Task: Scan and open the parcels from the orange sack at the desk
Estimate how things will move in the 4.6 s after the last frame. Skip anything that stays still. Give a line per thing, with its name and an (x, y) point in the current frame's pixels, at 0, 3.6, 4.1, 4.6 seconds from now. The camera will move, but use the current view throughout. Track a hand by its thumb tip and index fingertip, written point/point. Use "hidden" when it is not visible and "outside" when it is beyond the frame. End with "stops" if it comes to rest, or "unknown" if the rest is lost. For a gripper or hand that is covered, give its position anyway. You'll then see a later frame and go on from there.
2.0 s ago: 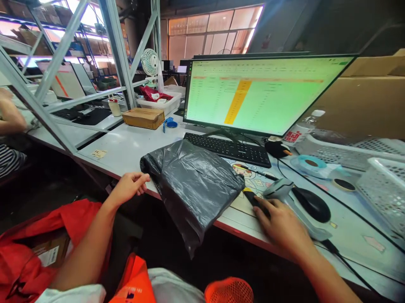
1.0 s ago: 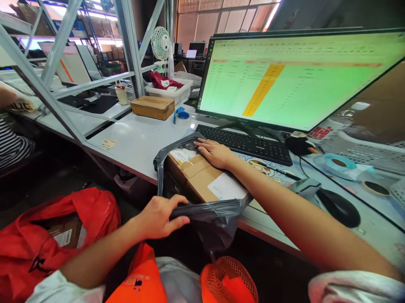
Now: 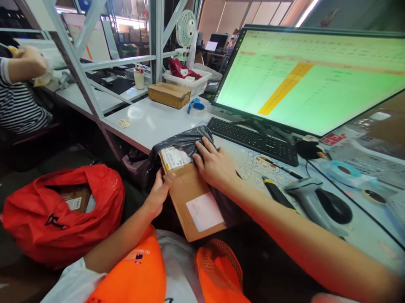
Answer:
flat cardboard box with barcode label: (177, 161) (222, 40) (242, 179) (240, 175)
flat cardboard box with plain white label: (197, 205) (192, 131) stops
grey barcode scanner: (313, 202) (307, 193) (310, 202) (310, 202)
left hand: (175, 173)/(167, 166) (195, 111)/(166, 58) (215, 199)/(204, 157) (213, 187)/(197, 150)
right hand: (195, 153)/(195, 141) (302, 199)/(313, 195) (324, 196)/(325, 179) (266, 199)/(259, 201)

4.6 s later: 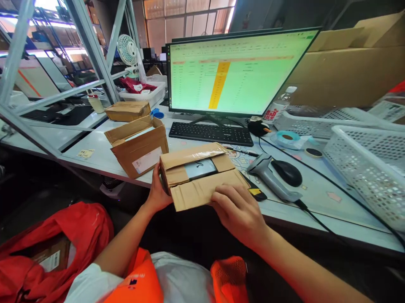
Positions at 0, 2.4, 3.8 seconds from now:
small white wrapped product box: (201, 168) (210, 157) (200, 145)
grey barcode scanner: (271, 177) (271, 177) (260, 165)
left hand: (182, 194)/(157, 163) (231, 155)/(224, 144) (190, 165)/(179, 150)
right hand: (215, 197)/(209, 200) outside (259, 171)/(265, 168)

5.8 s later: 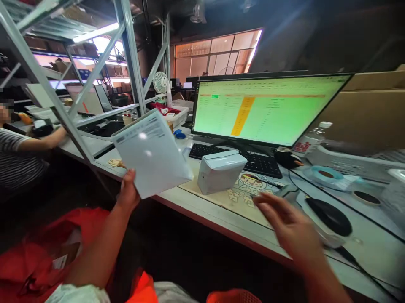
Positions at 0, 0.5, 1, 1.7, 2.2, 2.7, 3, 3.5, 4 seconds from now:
square white product box: (153, 154) (244, 179) (227, 187) (219, 192) (220, 192) (227, 191) (223, 204) (221, 206) (224, 208)
grey barcode scanner: (297, 205) (299, 212) (304, 216) (304, 216) (304, 216) (304, 216) (289, 204) (316, 289) (293, 205)
black computer mouse: (329, 216) (329, 216) (327, 214) (331, 215) (334, 214) (341, 213) (344, 220) stops
left hand: (132, 167)/(141, 164) (221, 183)/(214, 172) (212, 193)/(206, 178) (205, 202)/(199, 185) (206, 203)/(199, 186) (209, 207)/(196, 180) (208, 200)/(194, 174) (207, 203)/(190, 178) (208, 205)/(204, 180)
right hand: (256, 205)/(253, 196) (305, 226)/(311, 216) (339, 218)/(345, 208) (330, 217)/(329, 202) (328, 213)/(327, 202) (334, 210)/(338, 198) (291, 215)/(301, 206) outside/(307, 271) (294, 216)/(300, 209)

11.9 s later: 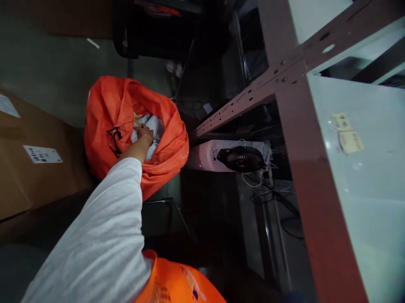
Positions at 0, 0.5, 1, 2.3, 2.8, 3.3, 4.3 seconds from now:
left hand: (159, 138)/(153, 133) (127, 108)/(114, 114) unknown

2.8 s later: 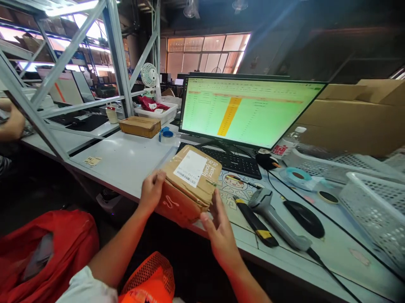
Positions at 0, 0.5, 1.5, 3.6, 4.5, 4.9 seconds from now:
cardboard box with green-printed tape: (189, 185) (195, 166) (198, 169) hidden (170, 175) (194, 183)
grey barcode scanner: (275, 217) (275, 217) (290, 193) (281, 212) stops
black and yellow utility knife: (255, 221) (255, 221) (255, 221) (245, 204) (253, 222) (242, 207)
left hand: (166, 170)/(167, 180) (221, 133)/(199, 141) (228, 135)/(205, 144) unknown
right hand: (200, 211)/(215, 187) (269, 207)/(273, 198) (269, 199)/(272, 201) (247, 207)/(239, 195) (243, 204)/(238, 189) (229, 194)/(234, 178)

